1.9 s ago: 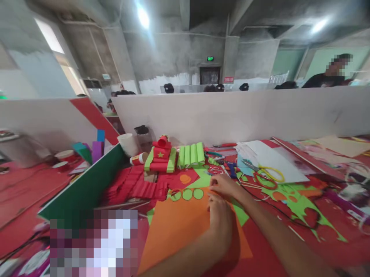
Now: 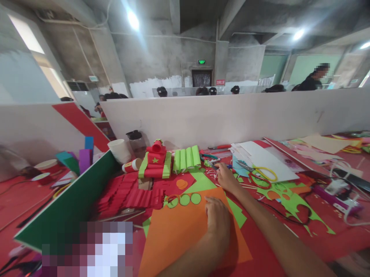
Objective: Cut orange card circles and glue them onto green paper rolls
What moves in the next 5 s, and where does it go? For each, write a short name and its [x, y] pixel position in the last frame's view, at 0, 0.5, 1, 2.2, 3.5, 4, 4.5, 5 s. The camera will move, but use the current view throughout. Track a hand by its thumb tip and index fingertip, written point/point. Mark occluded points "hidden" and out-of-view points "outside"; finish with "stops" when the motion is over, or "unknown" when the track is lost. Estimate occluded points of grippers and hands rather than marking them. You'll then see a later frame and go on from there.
dark blue marker pen: [215, 166] [216, 171] [214, 173] [215, 176] [209, 187] hidden hidden hidden
left hand: [217, 211]/[216, 200] [217, 205]/[216, 201] [211, 195]/[213, 193] unknown
right hand: [218, 171]/[214, 168] [210, 172]/[212, 175] [210, 174]/[210, 177] [216, 185]/[212, 185] [208, 194]/[208, 193] [209, 174]/[208, 177] [206, 180]/[206, 180] [212, 180]/[210, 168]

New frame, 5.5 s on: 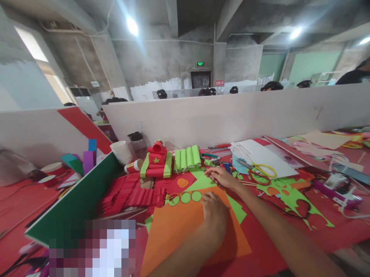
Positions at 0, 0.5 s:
dark blue marker pen: [212, 175] [217, 167]

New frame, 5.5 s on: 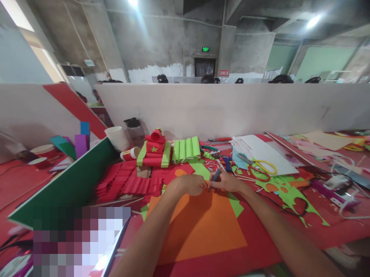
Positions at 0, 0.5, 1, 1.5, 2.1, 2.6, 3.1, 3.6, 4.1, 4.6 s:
dark blue marker pen: [215, 178] [215, 178] [214, 179] [215, 180] [221, 167] [210, 172] [208, 179] [208, 180] [208, 177] [209, 177]
right hand: [209, 185]/[210, 187] [208, 186]/[210, 187] [208, 188]/[208, 188] [209, 189]/[207, 189] [214, 171]/[216, 173] [205, 175]/[206, 178] [203, 180]/[205, 184] stops

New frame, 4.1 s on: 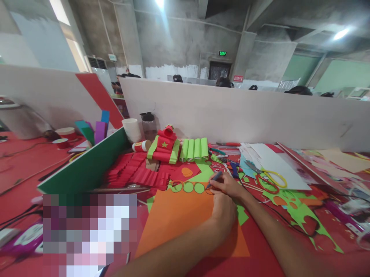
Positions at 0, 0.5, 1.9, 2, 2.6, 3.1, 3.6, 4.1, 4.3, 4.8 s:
dark blue marker pen: [215, 179] [215, 179] [217, 176] [217, 176] [219, 174] [219, 174] [220, 174] [226, 168] [224, 173] [223, 173]
left hand: [227, 207]/[228, 203] [226, 206]/[228, 200] [227, 205]/[226, 201] [227, 206]/[226, 201] [228, 207]/[227, 201] [230, 207]/[227, 201] [230, 208]/[228, 205] [210, 191]/[213, 189] [207, 194]/[212, 190] [209, 194]/[209, 187]
right hand: [210, 183]/[210, 185] [210, 182]/[210, 184] [211, 178]/[212, 180] [211, 178]/[211, 180] [213, 176]/[214, 180] [215, 175]/[215, 179] [216, 176]/[217, 179] [221, 169]/[217, 168] [220, 173]/[215, 172] [220, 174]/[216, 170]

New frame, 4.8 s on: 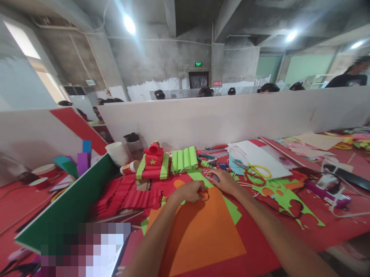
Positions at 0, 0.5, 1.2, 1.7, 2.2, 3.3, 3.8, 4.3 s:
dark blue marker pen: [213, 177] [212, 178] [209, 176] [216, 167] [213, 169] [209, 175] [219, 171] [218, 186]
small orange card circle: [204, 194] [191, 182] hidden hidden hidden hidden hidden hidden
left hand: [203, 201]/[202, 194] [188, 182]/[190, 179] [204, 179]/[204, 178] [201, 175]/[197, 176] [203, 175]/[200, 175] [203, 176]/[201, 181] [202, 192]/[201, 185] [201, 201]/[203, 193]
right hand: [210, 179]/[206, 176] [209, 181]/[207, 179] [205, 180]/[205, 176] [212, 166]/[209, 170] [210, 168]/[209, 172] [205, 176]/[202, 177] [218, 172]/[215, 172] [215, 179]/[214, 180]

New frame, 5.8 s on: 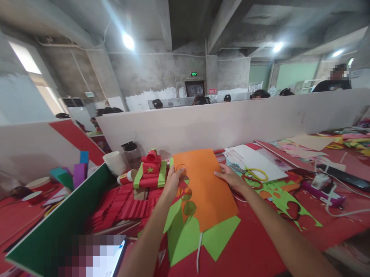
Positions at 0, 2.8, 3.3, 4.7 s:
orange card sheet: [203, 189] hidden [199, 166] [191, 154]
scissors with yellow and red handles: hidden [244, 166] [226, 170] [215, 190]
right hand: [214, 173]/[212, 168] [244, 169]/[246, 163] [220, 170]/[217, 167] [211, 181]/[206, 192]

